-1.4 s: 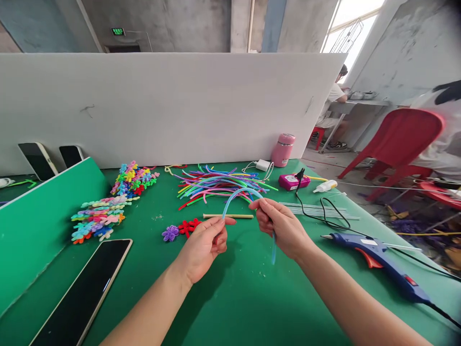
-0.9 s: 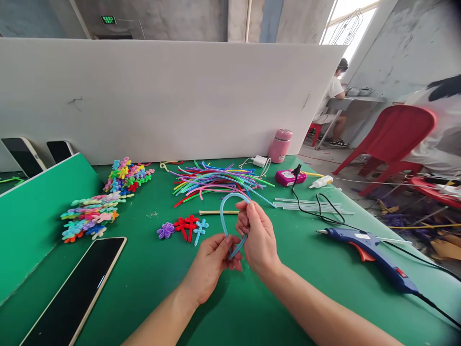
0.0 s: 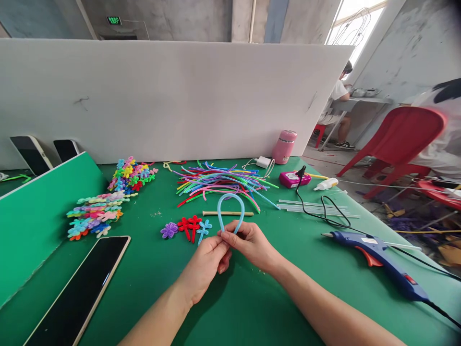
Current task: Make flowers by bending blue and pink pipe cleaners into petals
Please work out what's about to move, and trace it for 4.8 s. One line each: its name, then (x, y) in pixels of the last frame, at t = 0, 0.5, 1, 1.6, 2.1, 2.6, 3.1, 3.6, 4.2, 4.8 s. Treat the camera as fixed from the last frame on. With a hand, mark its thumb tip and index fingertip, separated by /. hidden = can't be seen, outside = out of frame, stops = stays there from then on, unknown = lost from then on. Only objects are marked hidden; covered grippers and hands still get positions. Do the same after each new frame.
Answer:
light blue pipe cleaner: (231, 195) (238, 187) (236, 187) (239, 185) (229, 186) (230, 184) (241, 191) (243, 209) (245, 215) (230, 260)
left hand: (234, 236)/(232, 253) (231, 236)/(229, 248) (234, 237)/(232, 254) (238, 244)/(238, 253) (234, 241)/(233, 255) (234, 239)/(232, 253) (237, 244)/(237, 260) (237, 243)/(235, 259) (239, 248)/(239, 263) (227, 231)/(234, 243)
right hand: (223, 233)/(220, 238) (227, 227)/(225, 233) (227, 233)/(222, 234) (230, 232)/(227, 238) (231, 227)/(224, 221) (230, 228)/(223, 222) (245, 191)/(246, 183) (248, 182)/(254, 179) (244, 183)/(248, 183) (226, 225)/(230, 227)

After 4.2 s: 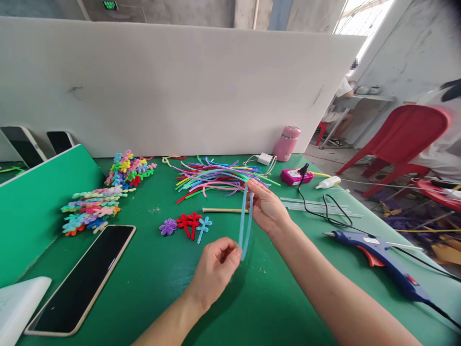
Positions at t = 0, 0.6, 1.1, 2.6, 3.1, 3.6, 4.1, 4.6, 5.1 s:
light blue pipe cleaner: (247, 213) (231, 259) (223, 260) (224, 262) (221, 261) (214, 263) (210, 276) (185, 267) (215, 267)
left hand: (241, 247)/(241, 263) (228, 229)/(236, 242) (229, 230)/(234, 244) (232, 236)/(237, 249) (232, 237)/(237, 249) (229, 236)/(230, 251) (236, 245)/(235, 265) (228, 252)/(237, 263) (232, 240)/(233, 257)
right hand: (246, 180)/(250, 180) (228, 224)/(231, 225) (232, 225)/(223, 231) (232, 230)/(225, 233) (230, 228)/(228, 235) (233, 235)/(222, 229) (240, 246)/(237, 247) (238, 242)/(244, 250) (234, 238)/(232, 241)

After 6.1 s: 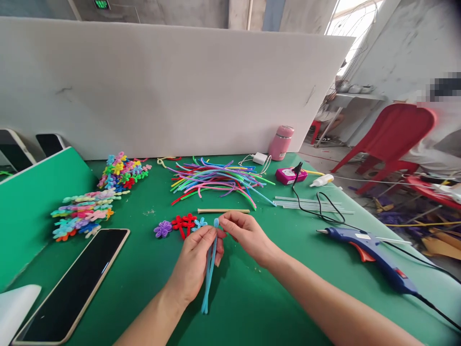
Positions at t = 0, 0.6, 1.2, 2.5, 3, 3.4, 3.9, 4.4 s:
light blue pipe cleaner: (212, 259) (211, 262) (217, 253) (219, 258) (213, 242) (213, 243) (215, 238) (213, 252)
left hand: (218, 229)/(225, 239) (214, 229)/(219, 239) (214, 225)/(218, 226) (225, 233)/(221, 251) (214, 227)/(217, 228) (219, 225)/(222, 229) (218, 225)/(216, 236) (215, 231)/(214, 245)
right hand: (221, 219)/(222, 231) (210, 221)/(212, 227) (211, 234)/(219, 246) (220, 229)/(226, 237) (213, 233)/(221, 248) (212, 237)/(224, 251) (217, 229)/(226, 240) (217, 228)/(221, 239)

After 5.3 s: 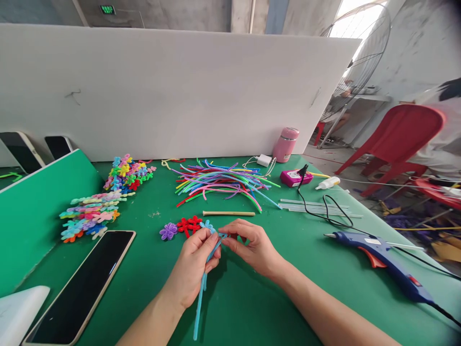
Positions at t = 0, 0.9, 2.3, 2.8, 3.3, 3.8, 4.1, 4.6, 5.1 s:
light blue pipe cleaner: (212, 255) (217, 239) (216, 246) (224, 242) (215, 247) (220, 237) (224, 238) (221, 261) (215, 262)
left hand: (219, 233)/(218, 246) (220, 235)/(215, 253) (224, 240)/(218, 254) (221, 247)/(221, 263) (221, 237)/(217, 252) (223, 241)/(219, 258) (225, 243)/(224, 259) (226, 239)/(228, 253) (216, 231)/(220, 236)
right hand: (224, 242)/(217, 234) (227, 233)/(221, 233) (227, 243)/(222, 244) (227, 242)/(232, 251) (227, 243)/(221, 239) (227, 239)/(232, 247) (225, 238)/(231, 245) (225, 234)/(232, 245) (226, 226)/(230, 236)

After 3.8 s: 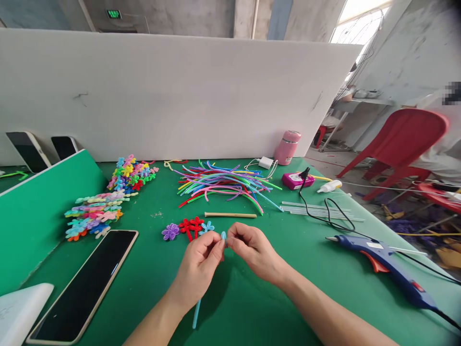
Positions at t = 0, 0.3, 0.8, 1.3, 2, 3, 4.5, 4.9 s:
light blue pipe cleaner: (222, 238) (226, 239) (223, 262) (217, 263) (222, 264) (225, 240) (238, 233) (245, 227)
left hand: (225, 242)/(221, 259) (227, 244)/(226, 260) (228, 240)/(230, 254) (218, 232)/(222, 237) (226, 242)/(226, 258) (231, 244)/(229, 256) (217, 239)/(221, 245) (218, 241)/(221, 248)
right hand: (229, 240)/(234, 249) (227, 239)/(233, 246) (227, 235)/(234, 246) (228, 227)/(232, 238) (227, 234)/(229, 244) (233, 228)/(228, 228) (238, 220)/(245, 230) (245, 213)/(253, 223)

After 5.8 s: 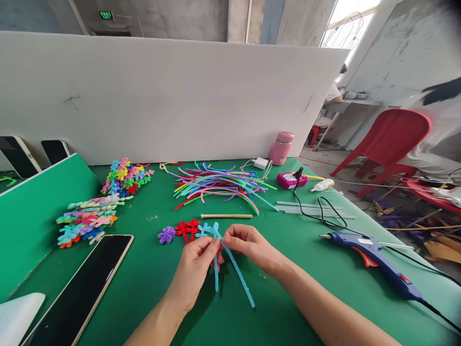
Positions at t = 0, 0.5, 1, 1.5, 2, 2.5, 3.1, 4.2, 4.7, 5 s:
left hand: (222, 239)/(223, 255) (222, 240)/(226, 247) (219, 238)/(220, 248) (221, 239)/(217, 248) (216, 237)/(214, 249) (216, 236)/(214, 251) (215, 233)/(212, 246) (221, 237)/(218, 251) (219, 237)/(215, 252) (219, 237)/(219, 248)
right hand: (222, 236)/(229, 246) (221, 239)/(229, 251) (217, 249)/(225, 256) (218, 249)/(226, 257) (220, 236)/(228, 247) (221, 234)/(225, 244) (219, 239)/(218, 238) (223, 243)/(217, 242) (224, 239)/(223, 242) (223, 236)/(227, 244)

